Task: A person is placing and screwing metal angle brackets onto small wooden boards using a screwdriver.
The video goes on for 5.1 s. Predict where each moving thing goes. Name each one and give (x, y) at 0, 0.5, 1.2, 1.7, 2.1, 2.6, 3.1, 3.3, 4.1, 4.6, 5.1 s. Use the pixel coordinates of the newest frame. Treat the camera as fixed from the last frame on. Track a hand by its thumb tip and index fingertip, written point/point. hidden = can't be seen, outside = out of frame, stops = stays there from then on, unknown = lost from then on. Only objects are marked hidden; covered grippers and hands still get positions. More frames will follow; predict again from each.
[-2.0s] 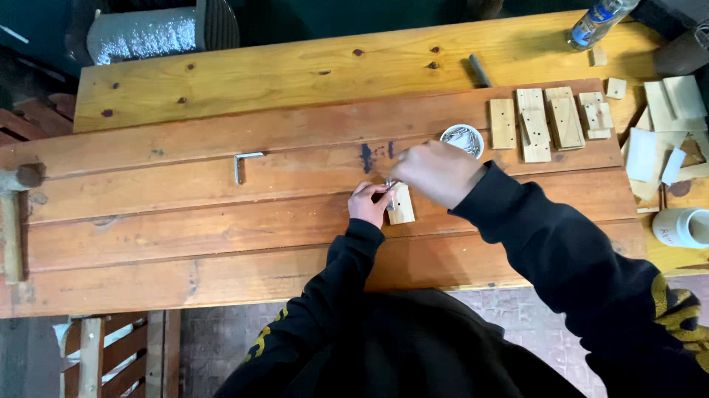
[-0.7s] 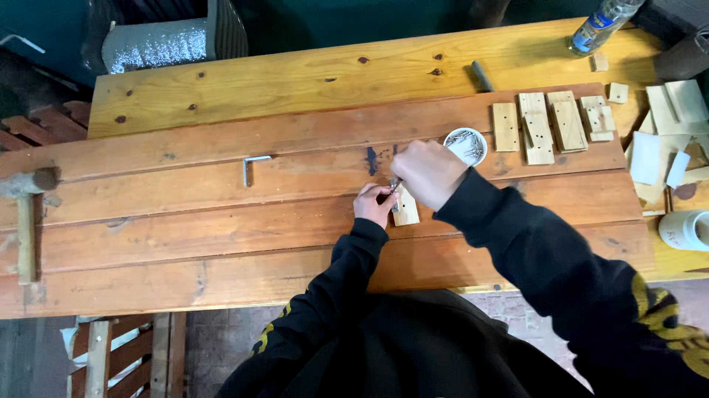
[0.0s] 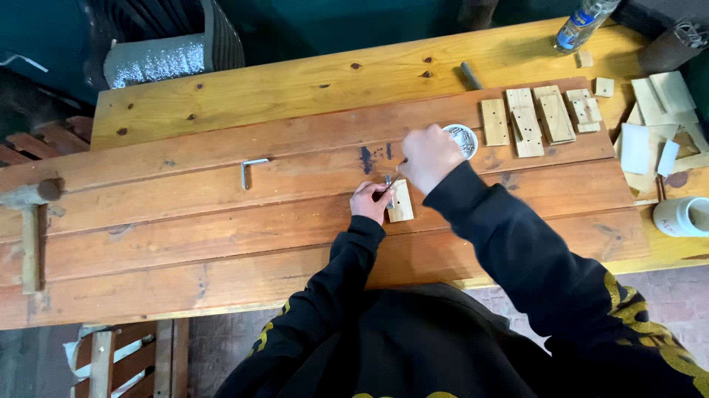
screwdriver with green and black handle: (398, 175) (405, 188) (389, 159) (384, 175) (403, 191) (532, 208) (551, 181) (529, 186) stops
small wooden board with bracket: (400, 202) (400, 203) (400, 204) (400, 206) (399, 202) (402, 219) (407, 227) stops
small drilled wooden board: (495, 123) (495, 123) (495, 123) (495, 123) (495, 123) (495, 123) (495, 123) (495, 123) (434, 148) (396, 195) (395, 195)
metal angle bracket: (390, 191) (390, 192) (390, 193) (391, 196) (391, 192) (410, 202) (414, 213) stops
left hand: (393, 192)/(386, 191) (393, 192)/(385, 190) (392, 193)/(385, 191) (393, 192)/(387, 190) (394, 193)/(387, 190) (408, 203)/(408, 199) (406, 205)/(418, 206) (400, 206)/(415, 198) (387, 205)/(383, 189) (371, 209)/(372, 195) (391, 245)/(386, 220)
right hand: (405, 167)/(413, 161) (401, 175)/(411, 176) (413, 170)/(415, 167) (398, 163)/(399, 162) (417, 165)/(419, 165) (509, 221)/(517, 210) (499, 192)/(509, 187) (493, 147)/(501, 142) (447, 166)/(461, 154) (415, 206)/(406, 186) (431, 217)/(429, 208)

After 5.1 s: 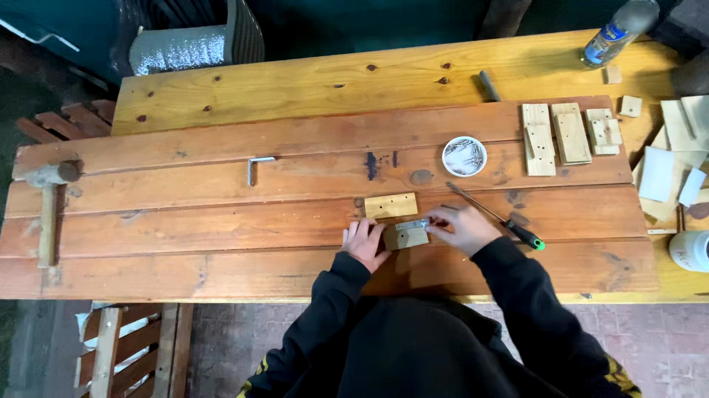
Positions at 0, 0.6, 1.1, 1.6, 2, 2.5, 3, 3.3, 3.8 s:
small wooden board with bracket: (405, 237) (374, 207) (382, 202) (372, 196) stops
metal angle bracket: (413, 224) (393, 196) (396, 197) (389, 195) stops
left hand: (386, 253)/(384, 227) (377, 220)/(362, 202) (389, 219)/(373, 192) (384, 211)/(371, 196) (384, 211)/(373, 197) (381, 213)/(370, 199) (384, 225)/(359, 207) (410, 221)/(400, 205) (404, 215)/(398, 198)
right hand: (426, 230)/(426, 221) (409, 201)/(409, 189) (410, 197)/(410, 192) (401, 201)/(406, 194) (401, 201)/(407, 195) (404, 201)/(410, 193) (404, 201)/(409, 193) (407, 200)/(410, 192) (430, 183)/(433, 178)

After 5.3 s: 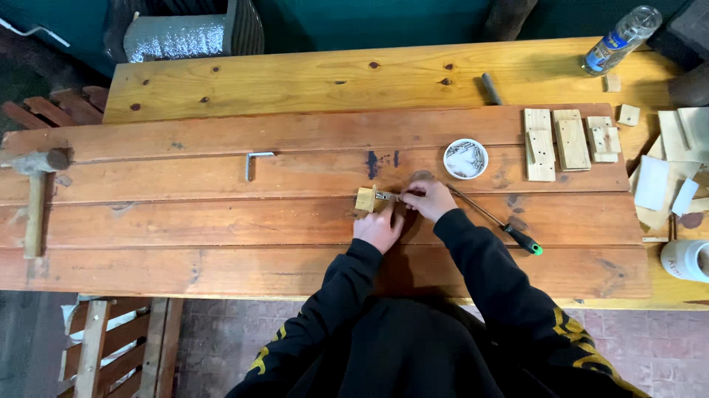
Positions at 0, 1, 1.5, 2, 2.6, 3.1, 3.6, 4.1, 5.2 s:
screwdriver with green and black handle: (500, 223) (500, 223) (489, 223) (410, 207) (392, 205) (382, 202) (374, 213) (381, 210) (378, 202)
left hand: (400, 215)/(394, 199) (393, 216)/(393, 211) stops
right hand: (400, 196)/(403, 193) (421, 211)/(426, 210) (487, 231)/(503, 218) (419, 198)/(432, 189) (409, 197)/(426, 185) (403, 194)/(407, 182) (416, 210)/(383, 199) (396, 203)/(394, 194) (402, 203)/(403, 201)

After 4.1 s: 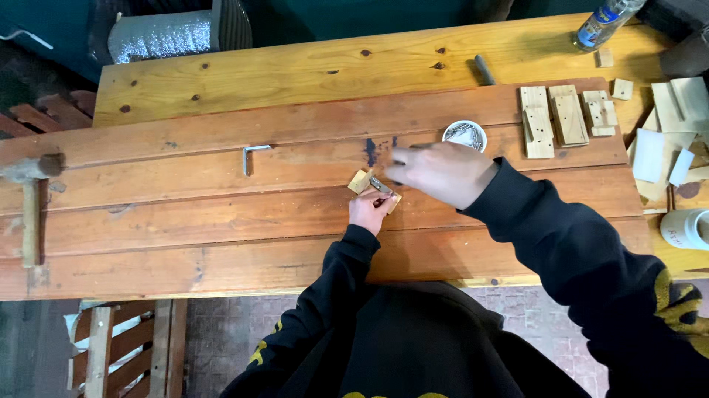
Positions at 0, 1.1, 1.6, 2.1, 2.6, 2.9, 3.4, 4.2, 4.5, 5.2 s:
screwdriver with green and black handle: (398, 180) (395, 177) (405, 184) (406, 189) (420, 174) (425, 176) (440, 172) (476, 169) (488, 176) (502, 156)
small wooden board with bracket: (362, 182) (363, 184) (363, 181) (370, 172) (378, 168) (378, 167) (385, 164) (383, 168) (395, 164) (391, 167)
small drilled wooden board: (374, 190) (375, 192) (375, 191) (381, 173) (401, 172) (398, 171) (403, 172) (400, 181) stops
metal angle bracket: (378, 185) (378, 186) (379, 185) (385, 179) (393, 177) (393, 175) (398, 170) (398, 176) (406, 176) (405, 176)
left hand: (395, 200)/(389, 197) (395, 199)/(391, 197) (394, 199)/(389, 196) (396, 196)/(391, 191) (400, 194)/(397, 191) (402, 197)/(400, 192) (413, 199)/(406, 185) (416, 211)/(397, 181) (409, 208)/(407, 183) (413, 197)/(408, 191)
right hand: (403, 183)/(401, 174) (409, 183)/(410, 181) (405, 186)/(411, 177) (396, 182)/(412, 178) (408, 154)/(438, 161) (423, 179)/(421, 171) (428, 176)/(425, 175) (429, 178)/(429, 182) (437, 179)/(434, 182) (447, 169)/(441, 181)

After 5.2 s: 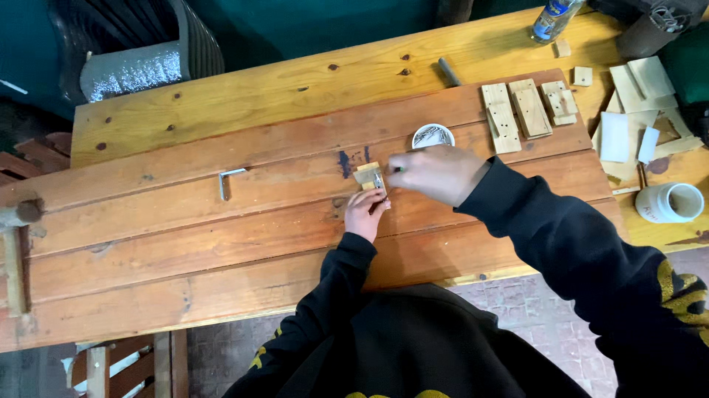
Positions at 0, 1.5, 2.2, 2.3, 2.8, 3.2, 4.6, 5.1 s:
screwdriver with green and black handle: (394, 175) (466, 169) (420, 181) stops
small wooden board with bracket: (364, 176) (343, 182) stops
small drilled wooden board: (373, 185) (356, 189) stops
metal angle bracket: (379, 184) (360, 188) stops
left hand: (389, 202)/(384, 197) (372, 211)/(366, 203) (372, 211)/(366, 198) (373, 211)/(366, 198) (371, 211)/(365, 200) (370, 213)/(365, 201) (361, 195)/(358, 190) (361, 196)/(359, 192)
right hand: (408, 175)/(404, 187) (459, 206)/(465, 198) (421, 153)/(420, 152) (421, 150)/(423, 150) (393, 167)/(398, 162) (369, 190)/(368, 186) (408, 192)/(414, 186) (453, 187)/(460, 173)

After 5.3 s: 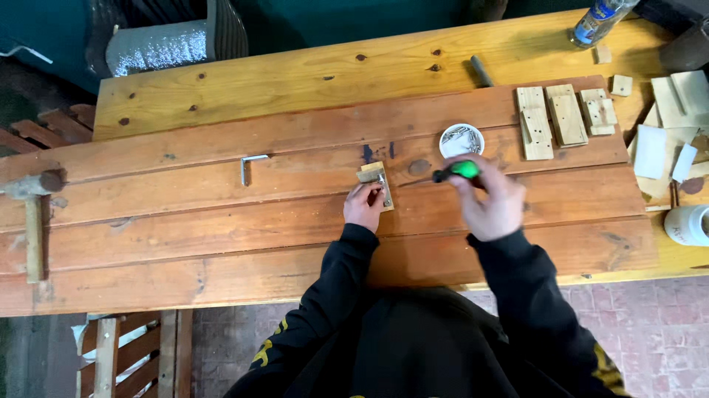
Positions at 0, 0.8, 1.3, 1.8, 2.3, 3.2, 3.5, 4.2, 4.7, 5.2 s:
screwdriver with green and black handle: (443, 175) (383, 181) (375, 185) (372, 186) (372, 190) (367, 165) (366, 177) (373, 176) (373, 175) hidden
right hand: (451, 174)/(458, 159) (403, 173)/(408, 161) (395, 170)/(391, 164) (388, 172)/(378, 158) (366, 156)/(407, 162) (374, 172)/(377, 150) (381, 168)/(389, 158) (385, 166)/(385, 178) (394, 162)/(399, 163) (379, 170)/(385, 173)

